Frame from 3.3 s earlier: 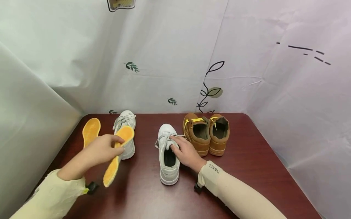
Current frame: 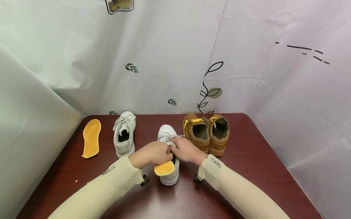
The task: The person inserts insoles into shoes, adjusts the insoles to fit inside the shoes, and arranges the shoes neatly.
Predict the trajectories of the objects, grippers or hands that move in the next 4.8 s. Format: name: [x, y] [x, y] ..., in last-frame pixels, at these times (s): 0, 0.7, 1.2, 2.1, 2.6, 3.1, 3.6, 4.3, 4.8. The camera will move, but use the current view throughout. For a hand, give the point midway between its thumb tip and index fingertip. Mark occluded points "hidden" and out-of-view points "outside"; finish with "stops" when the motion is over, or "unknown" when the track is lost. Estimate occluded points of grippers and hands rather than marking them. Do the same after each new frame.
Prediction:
orange insole: [165, 167] [161, 172] [165, 170] [170, 159] [171, 159] [172, 159] [167, 163] [169, 159] [162, 147]
white sneaker: [168, 154] [169, 154] [169, 154] [169, 154] [168, 154] [168, 153] [168, 153] [168, 152] [159, 135]
left hand: [164, 160] [166, 165] [166, 165] [162, 167] [166, 159] [170, 168] [170, 165] [157, 155] [147, 139]
right hand: [165, 142] [166, 143] [166, 143] [165, 143] [166, 143] [166, 142] [166, 143] [166, 182] [158, 169]

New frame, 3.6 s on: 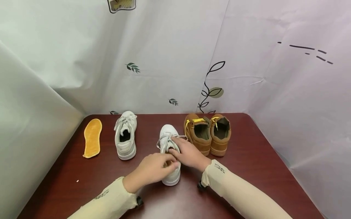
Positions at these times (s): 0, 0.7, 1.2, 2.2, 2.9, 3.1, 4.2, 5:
orange insole: [168, 163] [170, 159] [163, 147] [150, 138] stops
white sneaker: [170, 154] [171, 153] [161, 135] [150, 132] stops
left hand: [172, 166] [158, 155] [148, 139] [138, 135] [134, 147] [118, 144] [101, 132] [98, 129]
right hand: [168, 143] [167, 182] [160, 169] [146, 156] [140, 148] [131, 147] [116, 156] [124, 166]

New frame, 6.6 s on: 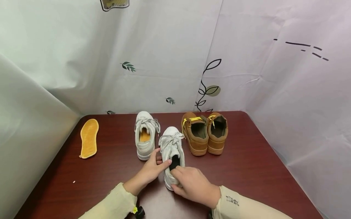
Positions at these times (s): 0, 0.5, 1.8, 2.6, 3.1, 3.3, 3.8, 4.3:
orange insole: [89, 138] [89, 138] [89, 138] [91, 149] [95, 149] [95, 153] [98, 156] [111, 158]
left hand: [162, 156] [163, 157] [99, 139] [90, 155] [96, 146] [96, 146] [99, 148] [115, 147]
right hand: [170, 185] [171, 150] stops

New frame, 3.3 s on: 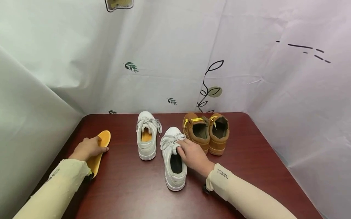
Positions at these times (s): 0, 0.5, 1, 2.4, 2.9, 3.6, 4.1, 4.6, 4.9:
orange insole: [99, 151] [102, 154] [117, 154] [172, 176] [171, 178] [180, 179] [179, 179] [178, 183] [179, 176]
left hand: [98, 146] [101, 147] [118, 146] [169, 171] [174, 173] [175, 172] [176, 168] [177, 176] [176, 167]

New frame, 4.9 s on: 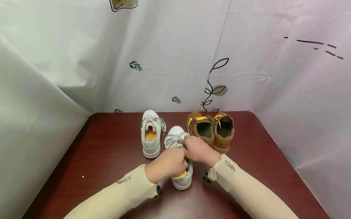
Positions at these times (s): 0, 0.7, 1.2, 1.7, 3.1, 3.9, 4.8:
orange insole: [180, 174] [187, 164] [184, 162] [181, 160] [182, 165] [162, 150] [129, 140]
white sneaker: [179, 158] [178, 157] [179, 158] [178, 156] [180, 156] [157, 129] [125, 128]
left hand: [179, 166] [180, 168] [184, 167] [186, 182] [166, 154] [138, 131] [108, 128]
right hand: [180, 150] [179, 150] [178, 150] [177, 148] [180, 190] [158, 173] [127, 160]

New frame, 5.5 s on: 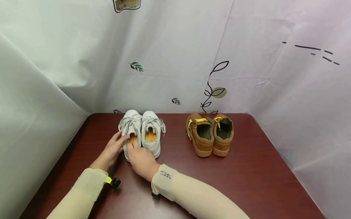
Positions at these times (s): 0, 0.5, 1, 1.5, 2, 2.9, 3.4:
left hand: [121, 133] [119, 134] [130, 128] [136, 131] [139, 129] [140, 128] [145, 131]
right hand: [127, 153] [127, 150] [149, 156] [198, 130] [210, 124] [211, 122] [204, 122]

